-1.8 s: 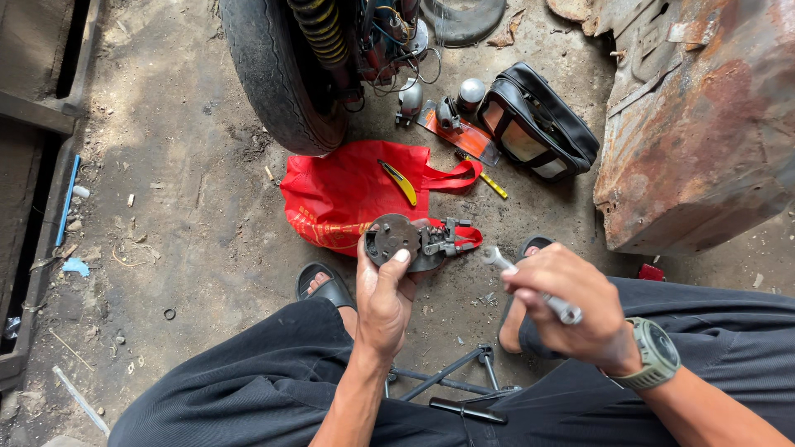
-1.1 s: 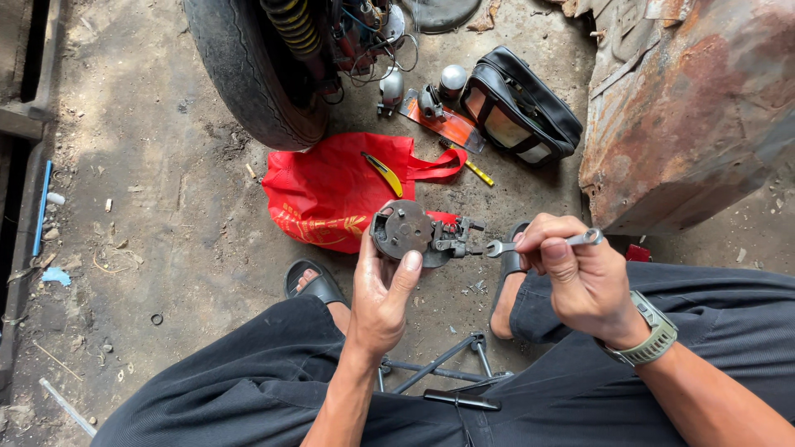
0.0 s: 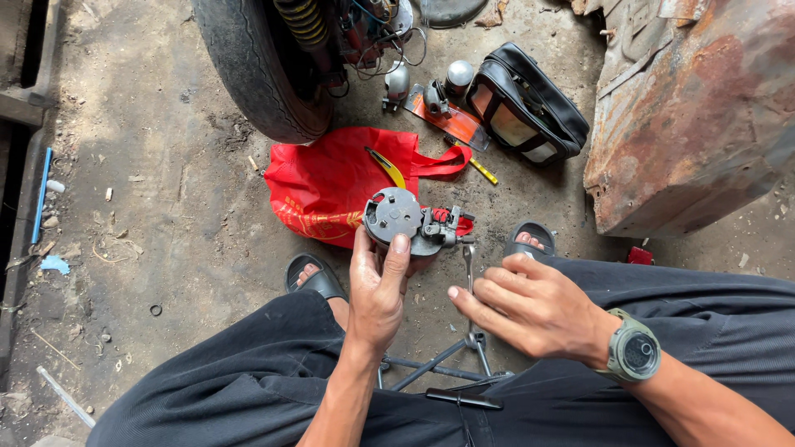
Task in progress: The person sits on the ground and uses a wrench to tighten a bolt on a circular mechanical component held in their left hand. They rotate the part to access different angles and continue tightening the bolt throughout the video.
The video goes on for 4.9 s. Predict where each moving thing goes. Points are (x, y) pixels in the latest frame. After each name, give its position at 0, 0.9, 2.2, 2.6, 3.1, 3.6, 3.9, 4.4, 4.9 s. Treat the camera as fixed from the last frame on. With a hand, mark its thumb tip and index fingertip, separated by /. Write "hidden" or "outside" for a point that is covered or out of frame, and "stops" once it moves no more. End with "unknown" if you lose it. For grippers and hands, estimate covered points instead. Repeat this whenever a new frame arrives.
round metal mechanical component: (409, 222) (425, 232) (414, 225) (408, 222) (416, 228) (421, 231) (423, 230) (410, 224) (408, 224)
silver combination wrench: (471, 296) (530, 243) (478, 313) (467, 327) (531, 242) (517, 241) (523, 246) (471, 306) (533, 242)
left hand: (401, 235)/(398, 213) (421, 242)/(421, 210) (406, 239)/(408, 214) (395, 237)/(399, 211) (402, 241)/(400, 201) (410, 242)/(413, 203) (409, 240)/(412, 202) (399, 235)/(405, 213) (391, 236)/(397, 204)
right hand: (475, 309)/(459, 299) (548, 239)/(512, 244) (475, 321)/(454, 304) (469, 335)/(456, 316) (543, 238)/(512, 241) (529, 234)/(506, 239) (531, 247)/(506, 247) (483, 310)/(456, 304) (547, 235)/(519, 244)

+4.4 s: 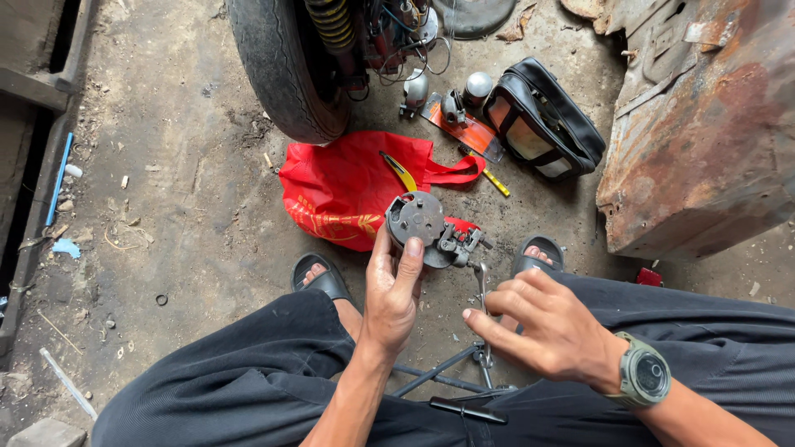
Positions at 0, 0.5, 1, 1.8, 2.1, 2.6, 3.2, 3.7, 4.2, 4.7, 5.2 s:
round metal mechanical component: (427, 230) (425, 230) (431, 235) (441, 237) (436, 235) (430, 230) (433, 233) (443, 238) (441, 237) (441, 236) (433, 231)
silver combination wrench: (484, 315) (550, 255) (540, 256) (537, 260) (537, 282) (480, 322) (550, 250) (538, 251) (544, 250) (538, 258) (498, 315)
right hand: (497, 320)/(469, 312) (565, 248)/(535, 256) (561, 239)/(527, 254) (549, 245)/(523, 258) (539, 288)/(518, 283) (465, 332)/(467, 321) (560, 243)/(537, 249) (546, 239)/(521, 247) (553, 236)/(529, 245) (538, 252)/(522, 258) (478, 325)/(481, 303)

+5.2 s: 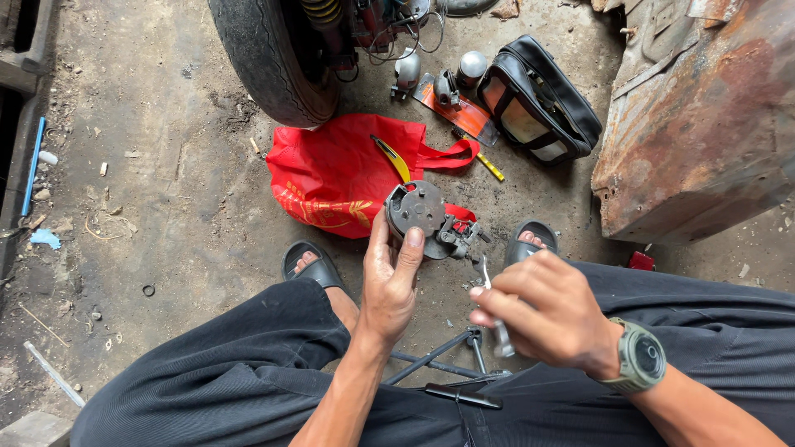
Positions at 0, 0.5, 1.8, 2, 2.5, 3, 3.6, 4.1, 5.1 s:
round metal mechanical component: (426, 220) (427, 218) (438, 224) (435, 224) (430, 221) (432, 223) (441, 227) (440, 228) (430, 221)
silver combination wrench: (494, 307) (517, 294) (526, 244) (536, 255) (486, 318) (551, 232) (524, 242) (521, 247) (555, 235)
left hand: (415, 230)/(420, 207) (409, 228)/(403, 193) (420, 234)/(414, 189) (418, 233)/(412, 190) (416, 231)/(419, 205) (413, 234)/(407, 192) (418, 237)/(415, 192) (420, 238)/(417, 192) (412, 233)/(410, 186)
right hand: (473, 318)/(476, 295) (501, 300)/(493, 288) (535, 232)/(509, 243) (532, 254)/(511, 253) (482, 322)/(470, 313) (561, 227)/(536, 234) (534, 227)/(509, 239) (530, 232)/(505, 246) (564, 232)/(540, 240)

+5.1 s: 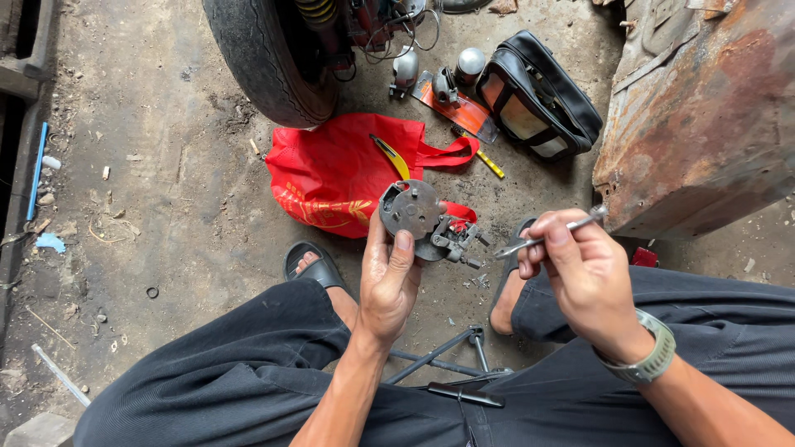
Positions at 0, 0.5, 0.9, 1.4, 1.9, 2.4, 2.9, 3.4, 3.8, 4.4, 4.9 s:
silver combination wrench: (550, 233) (523, 240) (528, 247) (480, 314) (547, 235) (521, 241) (529, 247) (478, 310) (549, 239) (523, 240) (504, 303)
left hand: (407, 233)/(405, 186) (415, 235)/(410, 187) (414, 235)/(411, 189) (408, 231)/(412, 201) (409, 234)/(403, 189) (414, 236)/(410, 189) (418, 235)/(410, 189) (410, 229)/(412, 201) (404, 227)/(399, 183) (414, 235)/(408, 189) (407, 232)/(399, 192)
right hand: (559, 230)/(535, 238) (532, 227)/(508, 236) (531, 238)/(509, 248) (479, 324)/(467, 310) (554, 228)/(532, 237) (532, 226)/(510, 237) (530, 240)/(510, 244) (474, 321)/(463, 305) (556, 235)/(528, 243) (537, 225)/(508, 236) (486, 313)/(479, 295)

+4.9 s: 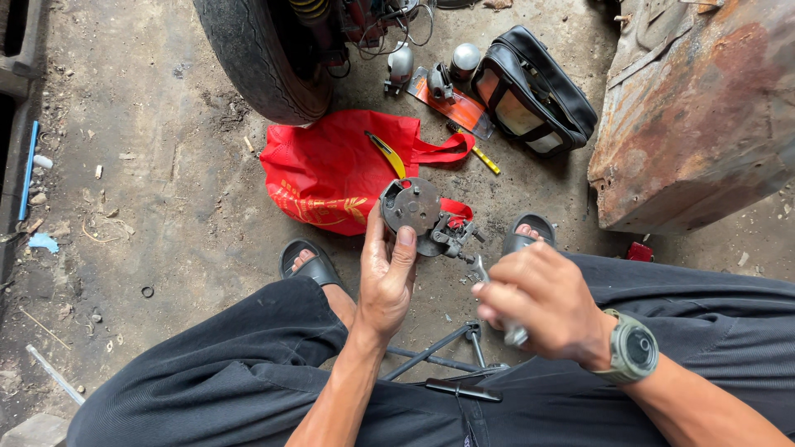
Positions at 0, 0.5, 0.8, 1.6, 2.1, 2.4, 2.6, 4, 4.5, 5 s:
silver combination wrench: (498, 299) (531, 272) (528, 227) (512, 239) (520, 270) (475, 310) (516, 320) (510, 241) (481, 309) (546, 222)
right hand: (480, 310)/(472, 292) (525, 274)/(506, 268) (537, 217)/(514, 227) (523, 224)/(496, 236) (507, 272)/(489, 264) (480, 308)/(458, 299) (496, 329)/(491, 315) (517, 232)/(492, 244) (464, 310)/(464, 294) (552, 213)/(527, 222)

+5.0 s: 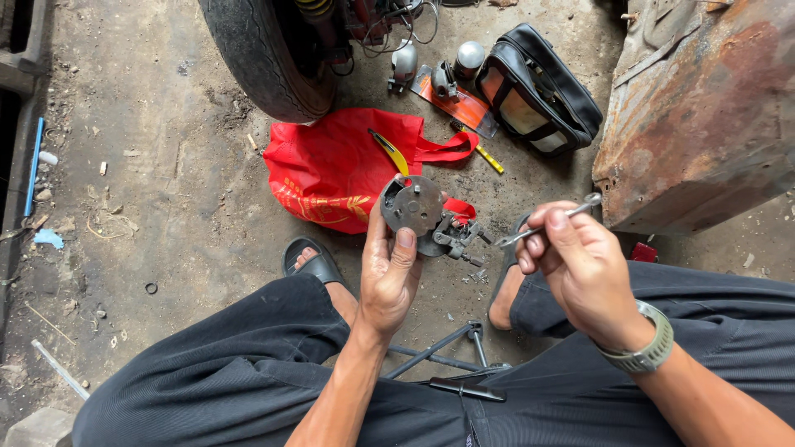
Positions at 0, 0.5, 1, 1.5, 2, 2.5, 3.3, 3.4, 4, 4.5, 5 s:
silver combination wrench: (549, 222) (517, 240) (515, 241) (523, 237) (504, 290) (527, 295) (519, 232) (517, 233) (516, 278) (533, 290) (521, 233)
right hand: (555, 213)/(530, 222) (526, 227)/(502, 237) (523, 226)/(501, 239) (527, 226)/(502, 237) (486, 292)/(478, 277) (507, 294)/(493, 281) (527, 220)/(503, 228) (524, 221)/(500, 228) (499, 281)/(487, 271) (523, 297)/(517, 287) (530, 221)/(506, 229)

